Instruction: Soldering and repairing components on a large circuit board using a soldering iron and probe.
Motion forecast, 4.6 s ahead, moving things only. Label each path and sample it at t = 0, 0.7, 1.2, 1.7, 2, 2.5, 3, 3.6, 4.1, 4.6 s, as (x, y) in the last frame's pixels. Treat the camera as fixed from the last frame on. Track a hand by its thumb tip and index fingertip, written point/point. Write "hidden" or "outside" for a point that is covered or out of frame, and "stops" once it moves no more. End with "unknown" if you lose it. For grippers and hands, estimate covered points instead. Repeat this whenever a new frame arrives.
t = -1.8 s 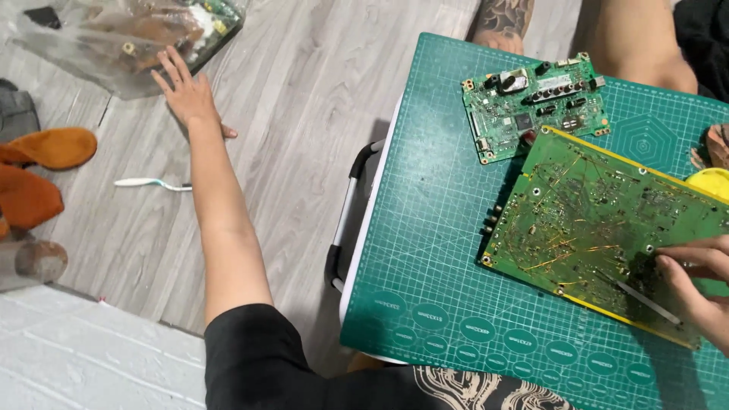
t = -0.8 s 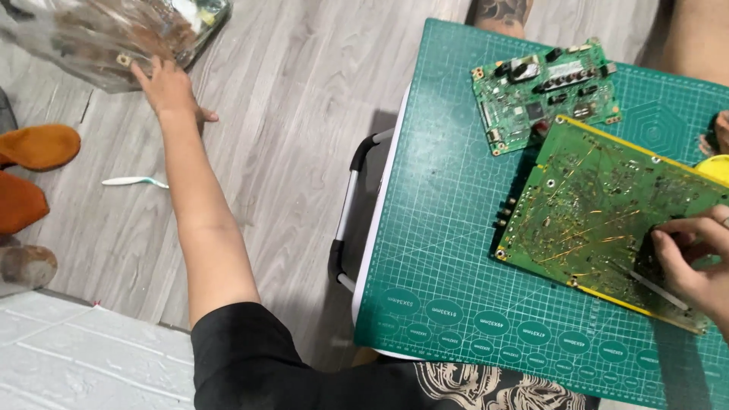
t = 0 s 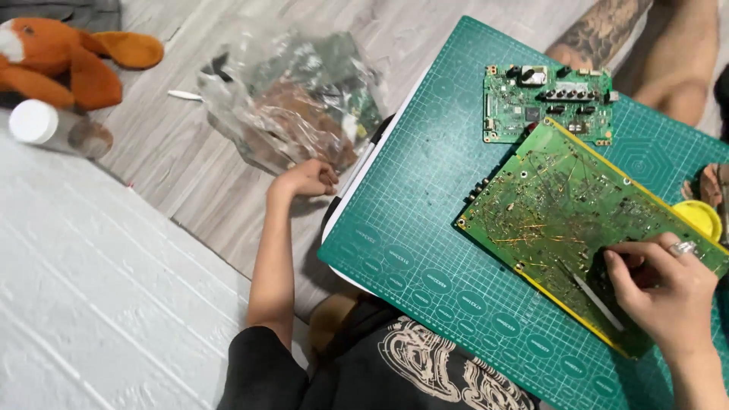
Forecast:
clear plastic bag of circuit parts: (298, 102) (289, 112) (292, 116) (308, 104) (290, 104) (236, 204) (303, 10) hidden hidden hidden
large green circuit board with yellow edges: (588, 235) (588, 235) (588, 235) (588, 235) (588, 235) (588, 235) (588, 235) (588, 235) (588, 235) (606, 230)
metal tweezers: (591, 295) (591, 295) (591, 295) (591, 295) (591, 295) (591, 295) (591, 295) (591, 295) (591, 295) (613, 285)
left hand: (328, 192)/(333, 183) (158, 89)/(165, 90) (224, 91)/(202, 55) (263, 86)/(249, 61) (233, 82)/(240, 77) (176, 139)/(177, 126) (276, 16)/(279, 10) (506, 30)/(509, 11) (577, 204)/(619, 184) (553, 243)/(584, 229)
right hand: (617, 256)/(620, 253) (628, 245)/(632, 242) (630, 243)/(634, 239) (626, 249)/(629, 243) (626, 250)/(627, 246) (625, 255)/(626, 248) (627, 251)/(629, 246) (635, 255)/(637, 246) (649, 268)/(657, 257) (600, 281)/(610, 280)

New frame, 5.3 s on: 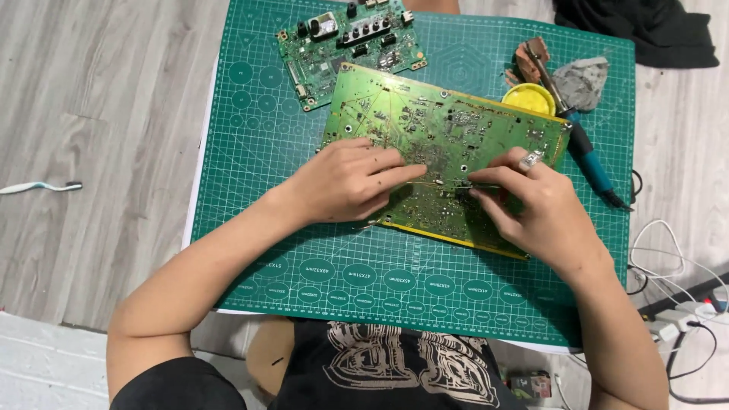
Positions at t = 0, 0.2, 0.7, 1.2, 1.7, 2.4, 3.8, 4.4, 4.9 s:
large green circuit board with yellow edges: (440, 161) (434, 164) (433, 166) (430, 179) (417, 194) (420, 194) (414, 202) stops
metal tweezers: (469, 184) (464, 186) (468, 180) (468, 188) (454, 202) hidden hidden (436, 204) (438, 218)
left hand: (398, 183)/(424, 167) (410, 192)/(425, 172) (408, 192)/(428, 167) (388, 206)/(411, 190) (392, 211)/(389, 208) (410, 215)/(404, 200) (402, 212)/(399, 208) (402, 194)/(407, 198) (409, 204)/(413, 202)
right hand: (482, 195)/(475, 178) (478, 190)/(476, 178) (480, 182)/(478, 173) (474, 192)/(474, 180) (464, 205)/(457, 195) (668, 66)/(668, 59) (687, 7)/outside (446, 202)/(443, 201) (449, 212)/(445, 207)

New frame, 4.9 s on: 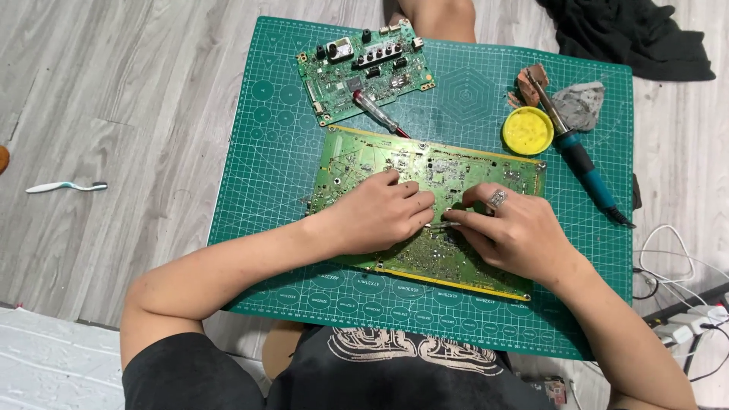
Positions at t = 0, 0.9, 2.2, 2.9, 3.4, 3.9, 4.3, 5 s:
metal tweezers: (447, 224) (445, 229) (439, 238) (446, 243) (437, 237) (445, 247) (435, 240) (442, 237)
left hand: (420, 209)/(423, 208) (412, 227)/(415, 226) (412, 208)/(423, 208) (404, 206)/(419, 217) (403, 207)/(418, 213) (416, 224)/(417, 223) (413, 225)/(411, 221) (419, 228)/(412, 221)
right hand: (458, 219)/(454, 215) (462, 228)/(456, 228) (449, 244)/(447, 240) (447, 243)/(447, 237) (447, 239)/(446, 239) (441, 240)/(440, 238) (439, 246)/(439, 251) (457, 240)/(454, 232)

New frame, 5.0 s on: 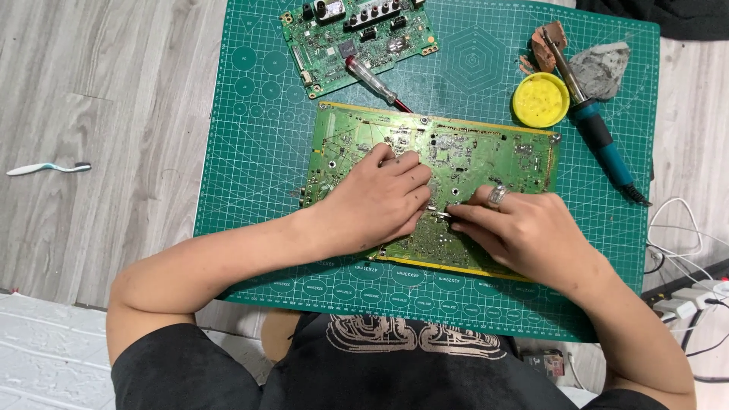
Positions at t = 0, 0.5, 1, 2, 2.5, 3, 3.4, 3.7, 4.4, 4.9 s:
metal tweezers: (447, 214) (455, 208) (448, 201) (445, 200) (432, 194) (426, 182) (452, 181) (461, 176) (464, 169) (464, 168)
left hand: (421, 205)/(413, 197) (422, 210)/(418, 196) (419, 203)/(415, 194) (413, 199)/(408, 191) (383, 162)/(394, 154) (390, 155)/(403, 164) (394, 176)/(408, 172) (393, 173)/(407, 171) (364, 96)/(366, 94) (370, 95)/(376, 99)
right hand: (463, 219)/(460, 209) (480, 214)/(464, 202) (477, 201)/(457, 193) (462, 199)/(450, 192) (447, 186)/(435, 187) (445, 175)/(434, 176) (472, 172)/(455, 172) (483, 168)/(469, 166) (484, 163)/(472, 162) (484, 162)/(473, 160)

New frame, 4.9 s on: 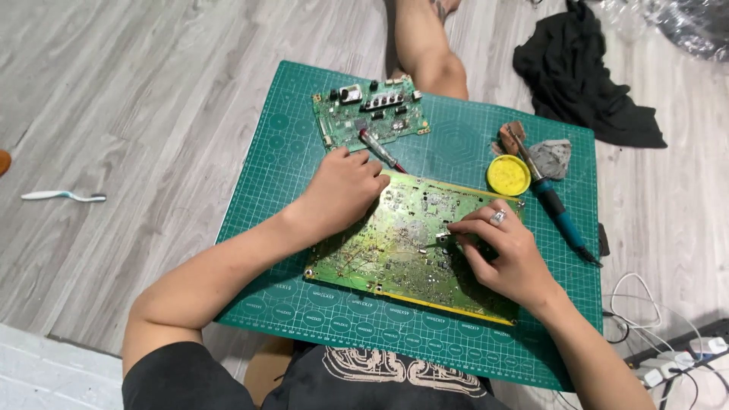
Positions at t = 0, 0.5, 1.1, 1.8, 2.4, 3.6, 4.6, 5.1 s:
left hand: (373, 177)/(377, 180) (396, 175)/(392, 177) (396, 170)/(392, 167) (401, 207)/(383, 190) (380, 169)/(397, 150) (360, 187)/(359, 194) (359, 190)/(361, 191) (365, 178)/(369, 184)

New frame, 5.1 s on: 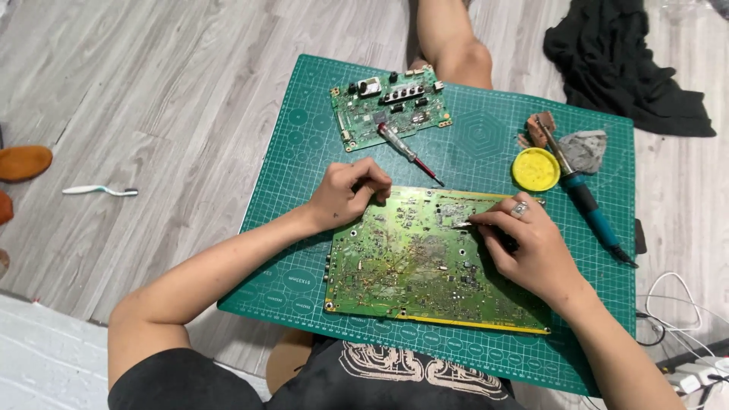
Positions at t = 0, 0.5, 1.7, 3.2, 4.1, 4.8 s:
large green circuit board with yellow edges: (436, 256) (436, 254) (467, 266) stops
metal tweezers: (467, 224) (471, 225) (458, 213) stops
left hand: (384, 178)/(388, 184) (397, 166)/(401, 170) (427, 184)/(422, 187) (421, 206)/(415, 205) (421, 206)/(416, 205) (416, 184)/(431, 177)
right hand: (484, 225)/(477, 221) (488, 226)/(480, 223) (480, 211)/(464, 209) (477, 213)/(462, 206) (476, 212)/(462, 206) (471, 213)/(458, 209)

